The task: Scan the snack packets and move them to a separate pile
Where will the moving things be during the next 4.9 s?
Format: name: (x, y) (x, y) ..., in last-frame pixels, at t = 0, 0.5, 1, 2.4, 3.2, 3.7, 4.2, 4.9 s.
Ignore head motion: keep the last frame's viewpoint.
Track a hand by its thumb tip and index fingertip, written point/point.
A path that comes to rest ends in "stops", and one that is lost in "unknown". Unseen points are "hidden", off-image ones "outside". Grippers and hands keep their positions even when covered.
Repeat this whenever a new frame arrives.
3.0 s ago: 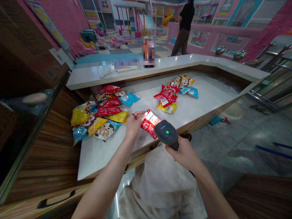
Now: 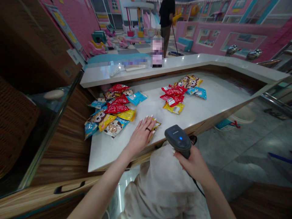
gray handheld barcode scanner: hidden (177, 140) (174, 141) (169, 142) (174, 147) (168, 148) (173, 139) (173, 143)
yellow snack packet: (154, 127) (153, 127) (152, 125) (150, 126) (150, 126) (152, 126) (162, 106) (165, 109)
left hand: (152, 132)/(156, 121) (151, 128)/(150, 116) (152, 125)/(145, 115) (148, 125)/(144, 120) (148, 124)/(144, 120) (150, 125)/(146, 119) (165, 105)/(158, 101) (157, 120)/(154, 109)

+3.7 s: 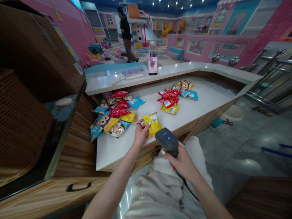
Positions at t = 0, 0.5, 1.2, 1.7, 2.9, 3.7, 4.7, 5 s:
gray handheld barcode scanner: (167, 141) (171, 133) (171, 137) (167, 137) (172, 138) (166, 139) stops
yellow snack packet: (152, 124) (160, 107) (163, 110) stops
yellow snack packet: (111, 124) (111, 124) (111, 124) (111, 124) (121, 117) (146, 123) (149, 121) (149, 120)
left hand: (151, 123)/(146, 120) (162, 107)/(155, 103) (156, 119)/(153, 110) (107, 132)/(105, 118) (122, 121)/(122, 118) (146, 122)/(147, 121) (147, 120)/(148, 117) (147, 119)/(147, 117)
right hand: (165, 152)/(166, 152) (168, 144)/(169, 144) (167, 149)/(169, 150) (164, 149)/(166, 151) (168, 150)/(169, 150) (163, 151)/(164, 152) (162, 152)/(161, 151) (163, 151)/(161, 150)

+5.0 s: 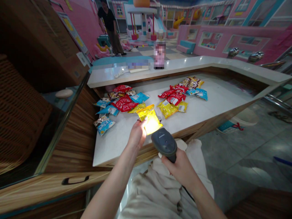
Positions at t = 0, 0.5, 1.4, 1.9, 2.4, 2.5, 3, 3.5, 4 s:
gray handheld barcode scanner: (165, 144) (167, 144) (180, 141) (178, 143) (179, 144) (178, 144) (176, 143) (172, 143) (173, 143)
yellow snack packet: (150, 120) (151, 118) (177, 91) stops
blue cartoon snack packet: (119, 125) (119, 125) (119, 125) (152, 122) (151, 121) (149, 118) (152, 125) stops
left hand: (149, 118)/(149, 115) (150, 116)/(149, 113) (165, 92)/(164, 85) (147, 127)/(147, 117) (152, 127)/(152, 116) (150, 123)/(148, 114) (147, 119)/(149, 119) (153, 121)/(153, 121) (153, 122)/(153, 121)
right hand: (163, 156)/(161, 155) (164, 156)/(162, 154) (177, 153)/(176, 152) (173, 156)/(175, 157) (174, 157)/(175, 158) (173, 157)/(174, 158) (172, 156)/(173, 157) (169, 156)/(167, 153) (170, 156)/(168, 154)

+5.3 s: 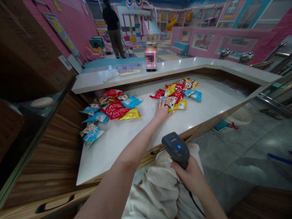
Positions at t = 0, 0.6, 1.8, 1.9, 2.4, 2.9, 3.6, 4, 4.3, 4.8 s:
gray handheld barcode scanner: (176, 148) (173, 151) (175, 154) (175, 154) (172, 154) (170, 154) (173, 137) (175, 134) (170, 143) (164, 151)
yellow snack packet: (131, 114) (134, 114) (148, 136) (146, 139) (148, 132) (150, 133) (155, 134) (155, 132) (149, 127) (151, 128)
red snack packet: (116, 111) (113, 111) (132, 120) stops
left hand: (173, 111)/(170, 98) (132, 119)/(131, 108) (148, 137)/(147, 125) (149, 140)/(147, 131) (150, 129)/(151, 128) (149, 128)/(151, 128) (151, 128)/(156, 124) (148, 127)/(150, 121) (144, 123)/(147, 120) (146, 122)/(149, 120)
right hand: (171, 163)/(172, 163) (169, 165)/(170, 166) (170, 169)/(172, 170) (170, 169)/(172, 170) (168, 170)/(170, 171) (165, 170)/(166, 168) (162, 148)/(166, 142) (165, 144)/(170, 136) (164, 156)/(165, 155) (162, 163)/(160, 158)

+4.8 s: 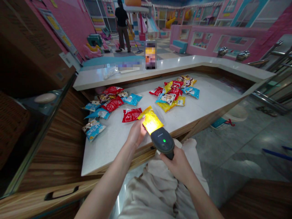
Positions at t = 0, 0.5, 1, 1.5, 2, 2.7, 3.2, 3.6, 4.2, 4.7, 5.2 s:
gray handheld barcode scanner: (163, 142) (167, 142) (177, 140) (174, 142) (169, 143) (168, 142) (169, 129) (175, 129) (159, 136) (159, 138) (168, 137)
yellow snack packet: (151, 120) (153, 120) (170, 117) (171, 115) stops
red snack packet: (132, 115) (132, 115) (132, 115) (132, 115) (136, 121) (144, 118) (150, 121) (152, 123) (147, 115) (146, 116) (153, 96)
left hand: (146, 117)/(149, 115) (151, 117)/(150, 115) (173, 124)/(176, 116) (155, 113)/(156, 105) (137, 123)/(133, 118) (145, 119)/(142, 116) (154, 124)/(157, 122) (150, 122)/(152, 120) (143, 114)/(146, 114) (144, 114)/(146, 115) (154, 103)/(153, 97)
right hand: (162, 154)/(160, 149) (165, 152)/(163, 147) (172, 151)/(171, 149) (170, 152)/(169, 152) (166, 154)/(165, 154) (163, 154)/(163, 154) (159, 138)/(163, 131) (163, 137)/(165, 133) (157, 146)/(157, 142) (158, 149)/(157, 144) (165, 148)/(164, 145)

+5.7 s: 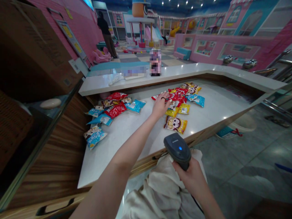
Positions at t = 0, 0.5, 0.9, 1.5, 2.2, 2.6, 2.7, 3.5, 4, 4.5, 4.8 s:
gray handheld barcode scanner: (178, 150) (174, 151) (174, 154) (168, 155) (162, 156) (171, 155) (172, 155) (176, 155) (170, 154) (171, 155) (175, 156)
blue cartoon snack packet: (136, 106) (140, 107) (143, 118) (148, 129) (148, 129) (161, 118) (170, 121) (173, 116) stops
red snack packet: (117, 96) (117, 96) (117, 96) (117, 96) (117, 96) (117, 96) (117, 96) (117, 96) (117, 97) (126, 103) (144, 134)
left hand: (170, 102)/(169, 94) (141, 107)/(135, 103) (146, 116)/(143, 113) (146, 124)/(148, 122) (147, 124)/(147, 123) (160, 125)/(161, 115) (165, 127)/(170, 119) (169, 127)/(168, 111) (119, 103)/(110, 94) (128, 109)/(126, 100) (144, 143)/(146, 131)
right hand: (174, 162)/(172, 157) (171, 163)/(169, 159) (170, 166)/(169, 162) (164, 169)/(164, 166) (160, 171)/(158, 167) (168, 170)/(166, 165) (169, 170)/(167, 165) (172, 167)/(171, 166) (166, 166)/(165, 168) (167, 167)/(168, 169) (170, 170)/(170, 172)

